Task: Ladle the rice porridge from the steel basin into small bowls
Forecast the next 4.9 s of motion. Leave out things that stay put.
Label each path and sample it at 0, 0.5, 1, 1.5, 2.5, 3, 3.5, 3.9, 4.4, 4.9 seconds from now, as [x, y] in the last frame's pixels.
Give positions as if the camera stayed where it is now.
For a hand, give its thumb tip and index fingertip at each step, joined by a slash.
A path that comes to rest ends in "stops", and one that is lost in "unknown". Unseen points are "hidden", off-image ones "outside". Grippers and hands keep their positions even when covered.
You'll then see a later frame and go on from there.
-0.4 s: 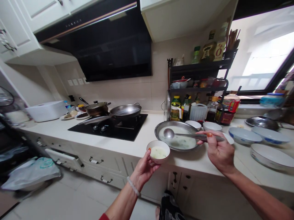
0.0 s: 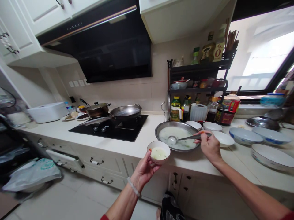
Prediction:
steel ladle: [188, 137] [193, 134] [186, 139] [189, 139] [190, 136] [189, 132] [185, 154] [191, 135] [185, 137] [187, 137]
right hand: [201, 132]/[199, 133] [210, 128]/[208, 129] [206, 131]/[201, 133] [209, 139]/[202, 137] [206, 128]/[205, 130] [209, 122]/[206, 125] [206, 163]/[199, 156] [211, 131]/[206, 132] [198, 131]/[197, 133] [203, 130]/[201, 131]

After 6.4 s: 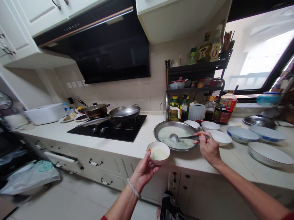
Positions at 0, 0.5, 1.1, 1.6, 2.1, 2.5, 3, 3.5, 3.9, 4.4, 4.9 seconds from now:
steel ladle: [189, 137] [190, 137] [192, 132] [183, 142] [188, 138] [189, 138] [190, 137] [191, 134] [186, 137] [188, 143] [188, 138]
right hand: [200, 133]/[198, 134] [207, 130]/[206, 131] [211, 124]/[210, 125] [202, 138]/[196, 136] [212, 132]/[206, 133] [200, 134]/[199, 135] [206, 130]/[205, 131] [208, 127]/[206, 129] [206, 127]/[203, 129] [209, 141]/[203, 139] [200, 134]/[198, 135]

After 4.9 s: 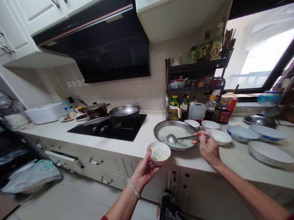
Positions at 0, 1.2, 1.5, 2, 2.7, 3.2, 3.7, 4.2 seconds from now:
steel ladle: [187, 137] [189, 133] [185, 144] [189, 137] [190, 137] [192, 136] [188, 131] [185, 148]
right hand: [199, 133]/[197, 134] [209, 124]/[207, 127] [204, 140]/[198, 139] [209, 133]/[204, 134] [205, 130]/[205, 132] [209, 128]/[208, 130] [209, 122]/[208, 123] [207, 155]/[200, 149]

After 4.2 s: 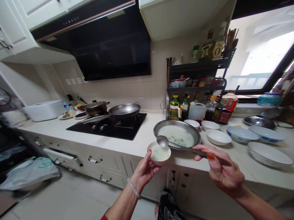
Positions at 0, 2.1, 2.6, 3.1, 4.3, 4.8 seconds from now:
steel ladle: [186, 149] hidden hidden hidden [194, 133] [185, 140]

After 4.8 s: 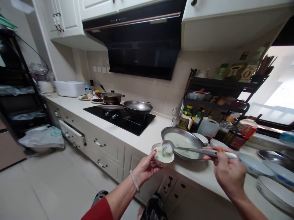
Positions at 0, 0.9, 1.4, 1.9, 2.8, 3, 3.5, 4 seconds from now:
small white bowl: [163, 155] [161, 155] [161, 154] [161, 154] [159, 153] [159, 153] [156, 150] [153, 142]
steel ladle: [195, 150] [193, 148] [196, 149] [200, 144] [195, 147] [194, 151] [198, 150] [197, 139]
left hand: [156, 150]/[156, 156] [154, 150]/[154, 155] [155, 150]/[155, 154] [155, 149]/[153, 155] [153, 148]/[151, 155] [153, 149]/[151, 155] [150, 148]/[149, 151] [148, 140]/[148, 142]
right hand: [217, 152]/[210, 150] [207, 146]/[205, 147] [215, 147]/[213, 148] [219, 142]/[219, 143] [213, 149]/[207, 147] [211, 148]/[208, 149] [214, 145]/[214, 148] [213, 136]/[212, 136]

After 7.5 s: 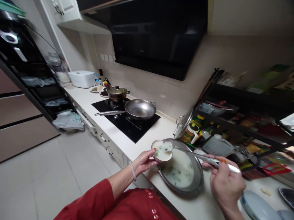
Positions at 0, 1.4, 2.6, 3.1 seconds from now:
steel ladle: [197, 156] [197, 167] [197, 161] [196, 166]
right hand: [217, 161]/[211, 159] [213, 170]/[212, 171] [214, 179]/[213, 172] [211, 170]/[208, 170]

